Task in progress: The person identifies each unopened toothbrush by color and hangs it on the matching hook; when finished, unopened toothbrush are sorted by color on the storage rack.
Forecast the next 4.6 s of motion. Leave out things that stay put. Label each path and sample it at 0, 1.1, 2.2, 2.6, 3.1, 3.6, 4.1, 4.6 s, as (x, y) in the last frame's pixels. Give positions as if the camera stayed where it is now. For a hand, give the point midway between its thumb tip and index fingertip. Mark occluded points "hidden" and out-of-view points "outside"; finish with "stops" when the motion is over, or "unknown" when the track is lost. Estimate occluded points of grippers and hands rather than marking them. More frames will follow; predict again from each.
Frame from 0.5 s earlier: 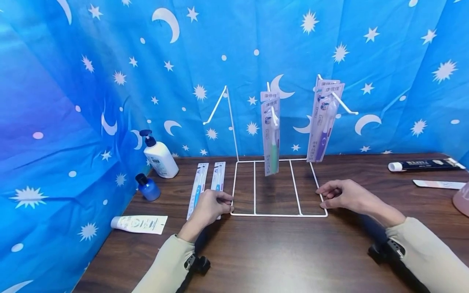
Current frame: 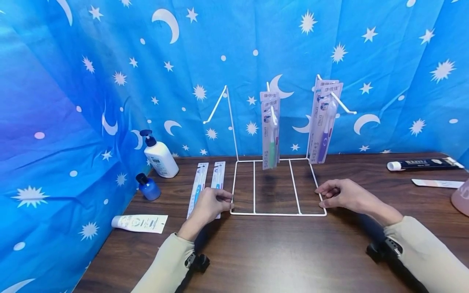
packaged blue toothbrush: (198, 190) (198, 191) (198, 190) (198, 190) (198, 189) (196, 177) (189, 150) (204, 165)
left hand: (236, 201) (205, 166) (201, 171) (203, 171) (204, 171) (198, 154) (184, 124) (201, 138)

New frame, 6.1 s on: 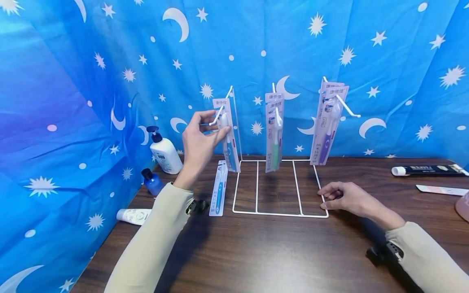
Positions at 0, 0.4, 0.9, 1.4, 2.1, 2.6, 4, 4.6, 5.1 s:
packaged blue toothbrush: (228, 137) (230, 133) (231, 127) stops
packaged blue toothbrush: (219, 188) (219, 188) (219, 188) (220, 188) (219, 188) (211, 177) (215, 159) (221, 155) (227, 140)
left hand: (225, 120) (225, 118) (221, 140) (223, 162) (225, 168) (212, 151) (211, 135) (219, 130) (224, 121)

